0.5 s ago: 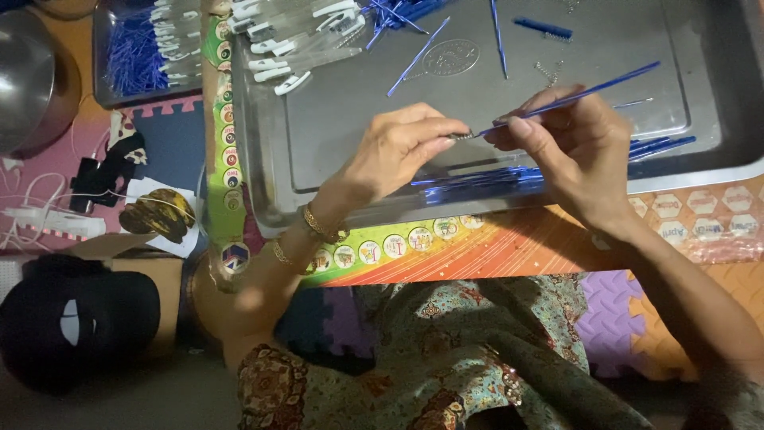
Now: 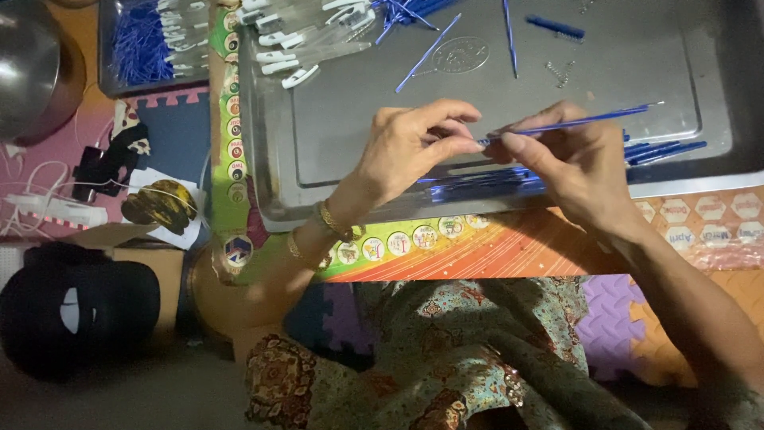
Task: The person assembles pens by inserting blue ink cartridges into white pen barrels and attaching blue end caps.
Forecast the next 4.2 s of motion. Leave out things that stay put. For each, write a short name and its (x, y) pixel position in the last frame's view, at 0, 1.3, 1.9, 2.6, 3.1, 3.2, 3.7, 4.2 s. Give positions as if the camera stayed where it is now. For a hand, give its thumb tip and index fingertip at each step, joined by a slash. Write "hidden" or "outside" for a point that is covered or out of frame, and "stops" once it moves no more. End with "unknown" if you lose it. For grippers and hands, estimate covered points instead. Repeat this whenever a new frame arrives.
blue ink cartridge: (567, 123) (576, 161) (594, 117) hidden hidden hidden hidden hidden
clear pen barrel with white clip: hidden (407, 108) (470, 116) (481, 102) (491, 128) (484, 121) (481, 147) (482, 150)
blue end cap: hidden (612, 133) (612, 133) (578, 120) (518, 144) (531, 143) (583, 120) (560, 133)
left hand: (471, 141)/(473, 113) (385, 100)/(396, 88) (473, 139)/(468, 99) (466, 123)/(480, 88) (501, 147)/(501, 130) (498, 144)/(499, 135) (491, 163)/(514, 125) (490, 170)/(510, 132)
right hand: (508, 140)/(507, 137) (512, 150)/(525, 144) (515, 121)/(526, 108) (618, 128)/(608, 111) (535, 169)/(523, 140) (537, 176)/(532, 142) (600, 123)/(586, 107) (558, 138)/(553, 114)

